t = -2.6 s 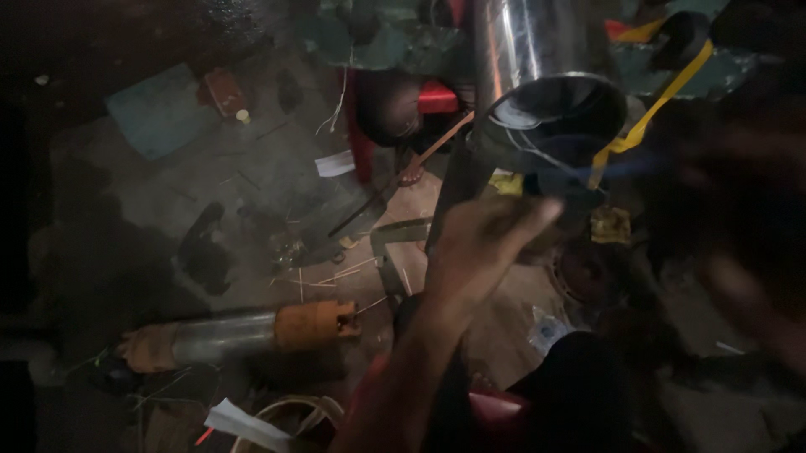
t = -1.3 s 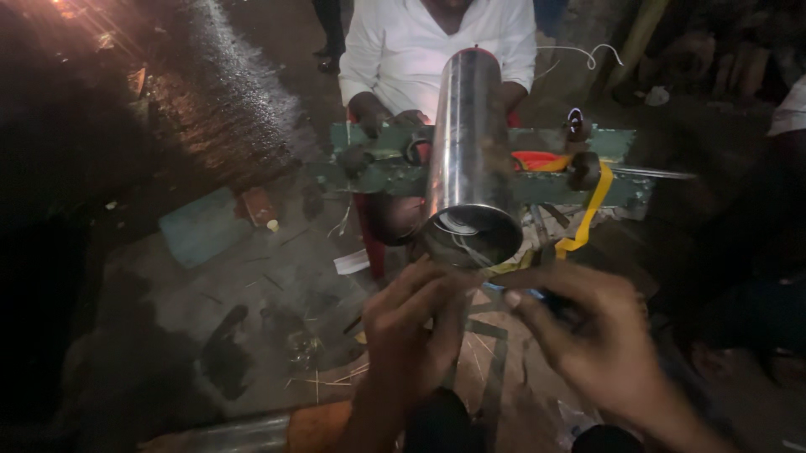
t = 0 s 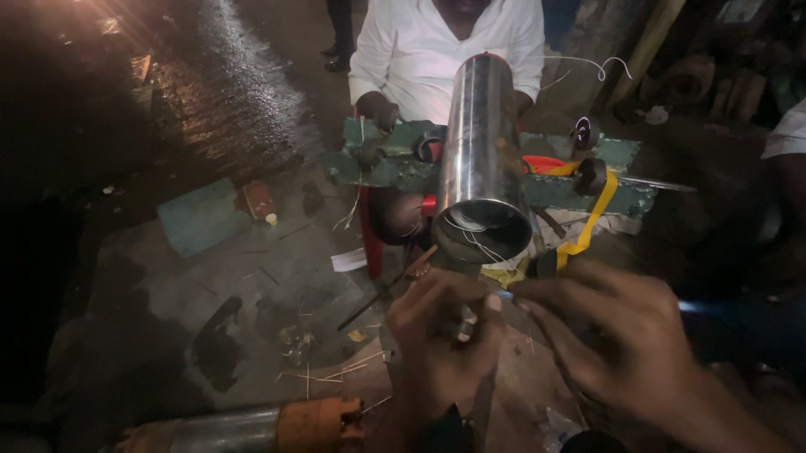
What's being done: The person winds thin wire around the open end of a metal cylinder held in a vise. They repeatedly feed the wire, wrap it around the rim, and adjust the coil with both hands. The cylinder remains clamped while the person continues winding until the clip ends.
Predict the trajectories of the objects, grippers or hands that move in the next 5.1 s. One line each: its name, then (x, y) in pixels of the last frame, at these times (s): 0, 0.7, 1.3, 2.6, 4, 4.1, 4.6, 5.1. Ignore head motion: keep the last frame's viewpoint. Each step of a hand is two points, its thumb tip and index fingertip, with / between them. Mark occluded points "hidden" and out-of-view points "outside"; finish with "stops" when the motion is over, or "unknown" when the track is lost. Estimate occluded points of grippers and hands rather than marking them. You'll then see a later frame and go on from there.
blue plastic strip: (506, 294) (662, 222) (692, 216) (665, 292) (657, 259) (657, 262) (673, 267) (692, 259)
thin white wire: (481, 247) (461, 244) (490, 248) hidden hidden hidden hidden hidden
left hand: (490, 305)/(484, 302) (475, 272)/(466, 303) (523, 284)/(538, 271) (518, 288)/(533, 272) (515, 291)/(530, 272) (518, 291)/(534, 276) (522, 284)/(540, 273) (514, 293)/(534, 265)
right hand: (536, 314)/(526, 288) (528, 248)/(527, 228) (534, 251)/(559, 243) (525, 252)/(536, 253) (520, 233)/(530, 232) (524, 234)/(533, 228) (536, 239)/(547, 227) (538, 239)/(550, 247)

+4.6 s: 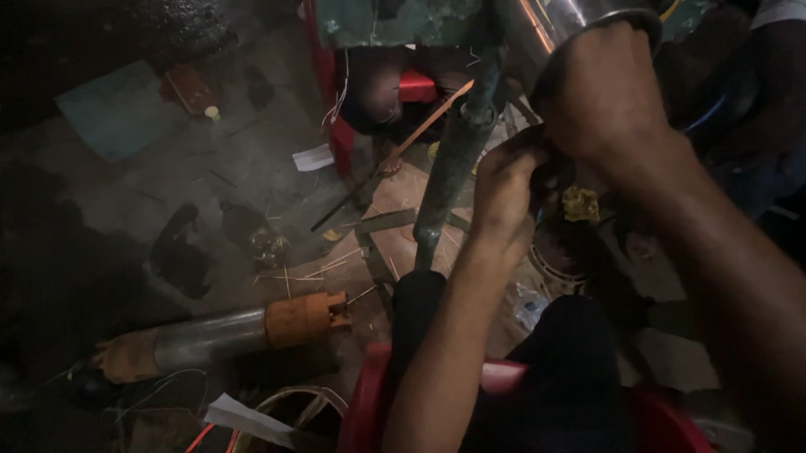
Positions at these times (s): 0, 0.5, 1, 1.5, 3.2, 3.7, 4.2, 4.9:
blue plastic strip: (705, 116) (725, 106) hidden hidden hidden hidden (634, 173) (531, 274)
thin white wire: hidden hidden hidden hidden hidden (578, 173) (515, 237) (503, 258)
left hand: (543, 147)/(565, 133) (531, 159)/(554, 127) (542, 146)/(567, 125) (533, 147)/(556, 145) (542, 158)/(560, 153) (575, 198)/(585, 204) (514, 264)/(521, 259) (496, 274)/(489, 243)
right hand: (555, 99)/(571, 83) (557, 99)/(569, 108) (553, 95)/(573, 89) (535, 77)/(542, 95) unknown

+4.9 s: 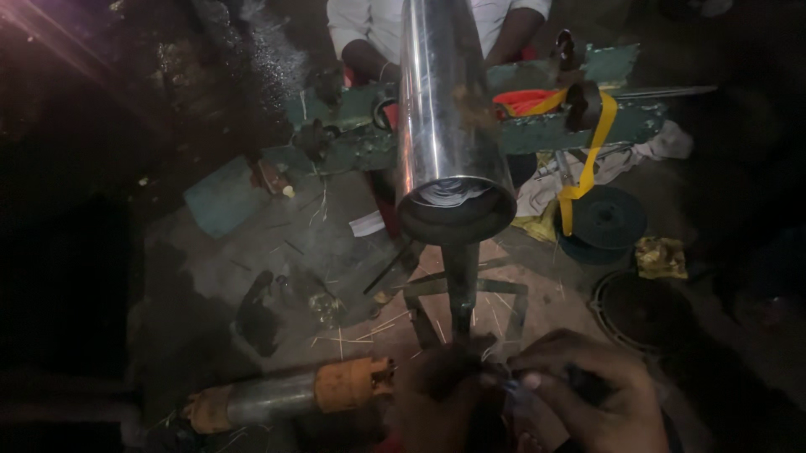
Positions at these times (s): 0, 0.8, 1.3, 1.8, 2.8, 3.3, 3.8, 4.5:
blue plastic strip: (514, 388) (554, 365) (500, 346) (544, 294) (477, 292) (501, 272) (561, 305) (504, 288)
thin white wire: (494, 362) (538, 385) (523, 348) (433, 246) (431, 307) (464, 253) (486, 302) (462, 288)
left hand: (485, 381)/(480, 344) (475, 368)/(474, 354) (477, 346)/(479, 326) (451, 309)/(460, 301) (423, 344)/(401, 275) (418, 307)/(428, 287) (428, 363)/(422, 340) (433, 368)/(441, 339)
right hand: (527, 379)/(521, 366) (526, 371)/(514, 344) (524, 362)/(520, 342) (592, 308)/(605, 294) (497, 283)/(486, 275) (515, 259)/(506, 252) (562, 280)/(558, 278) (519, 275)/(508, 267)

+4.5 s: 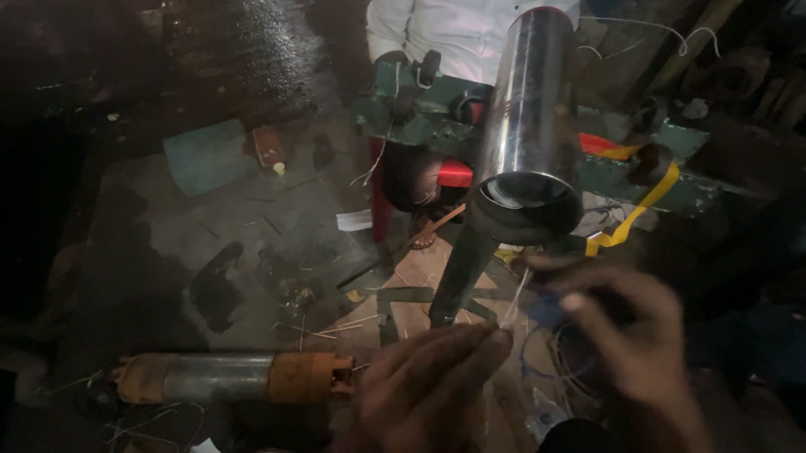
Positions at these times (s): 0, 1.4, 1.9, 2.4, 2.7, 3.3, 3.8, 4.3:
blue plastic strip: (544, 308) (652, 255) (622, 258) (570, 234) (554, 222) (554, 215) hidden hidden
thin white wire: (516, 299) (510, 228) (509, 220) (508, 217) (505, 220) (498, 221) (511, 217) hidden
left hand: (490, 366)/(502, 341) (491, 281)/(499, 247) (503, 260)/(503, 227) (500, 259)/(508, 230) (492, 261)/(502, 237) (477, 269)/(487, 240) (490, 262)/(508, 239) (503, 285)/(516, 263)
right hand: (562, 299)/(551, 290) (662, 271)/(656, 273) (652, 278)/(652, 272) (616, 265)/(619, 242) (582, 267)/(588, 232) (571, 261)/(577, 228) (567, 255)/(582, 232) (557, 259)/(566, 239)

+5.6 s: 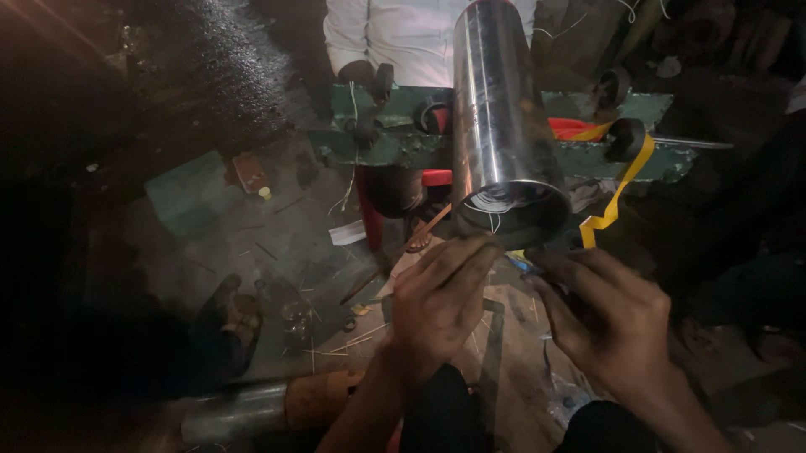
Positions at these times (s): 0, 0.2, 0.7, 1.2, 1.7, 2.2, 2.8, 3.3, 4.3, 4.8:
blue plastic strip: (524, 264) (536, 269) (540, 263) (518, 262) (601, 277) (642, 270) hidden hidden hidden hidden
thin white wire: (494, 223) (492, 221) (489, 221) (491, 221) (491, 220) (494, 222) (490, 227) (492, 252) (496, 293) (494, 301)
left hand: (478, 269)/(496, 244) (486, 265)/(496, 243) (485, 266)/(490, 241) (482, 267)/(490, 242) (478, 265)/(492, 243) (479, 268)/(491, 242) (481, 266)/(490, 245) (485, 273)/(494, 249) (485, 274)/(506, 257) (499, 280)/(502, 265)
right hand: (537, 286)/(537, 255) (555, 289)/(547, 259) (545, 275)/(549, 251) (536, 281)/(533, 258) (573, 278)/(573, 263) (606, 266)/(610, 247) (534, 225)/(544, 212) (529, 211)/(545, 208) (532, 210)/(553, 220) (539, 213)/(553, 209)

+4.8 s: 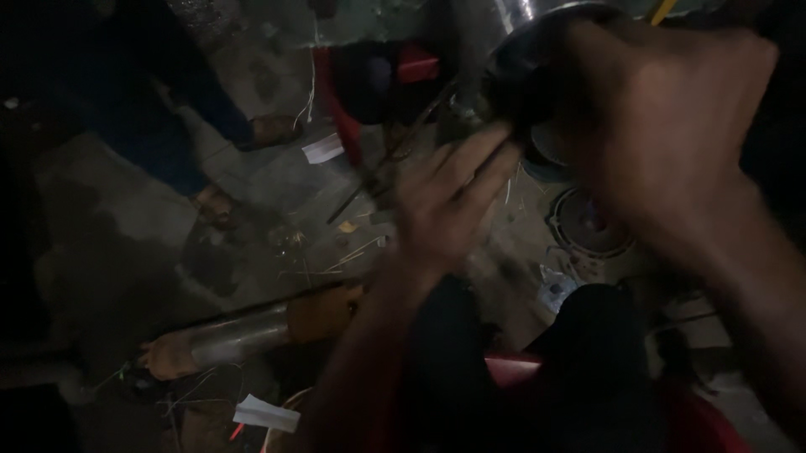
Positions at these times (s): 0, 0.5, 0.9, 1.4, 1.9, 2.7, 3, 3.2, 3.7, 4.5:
blue plastic strip: hidden hidden hidden hidden hidden (599, 146) (584, 222) (592, 230) (575, 177) hidden
thin white wire: (509, 189) (500, 196) (512, 89) (504, 90) (500, 171) (505, 86) (484, 105) stops
left hand: (508, 168)/(512, 148) (497, 161)/(513, 140) (506, 164)/(513, 143) (481, 154)/(497, 137) (496, 166)/(497, 143) (465, 162)/(497, 120) (549, 265)/(542, 224) (544, 224)/(564, 210) (484, 181)/(510, 160) (438, 71)/(410, 29)
right hand: (561, 74)/(580, 65) (587, 85)/(585, 38) (636, 118)/(646, 54) (573, 109)/(566, 60) (554, 132)/(549, 72) (687, 211)/(657, 174) (651, 252)/(614, 235) (628, 244)/(604, 231) (552, 189)/(536, 167) (553, 90)/(537, 41)

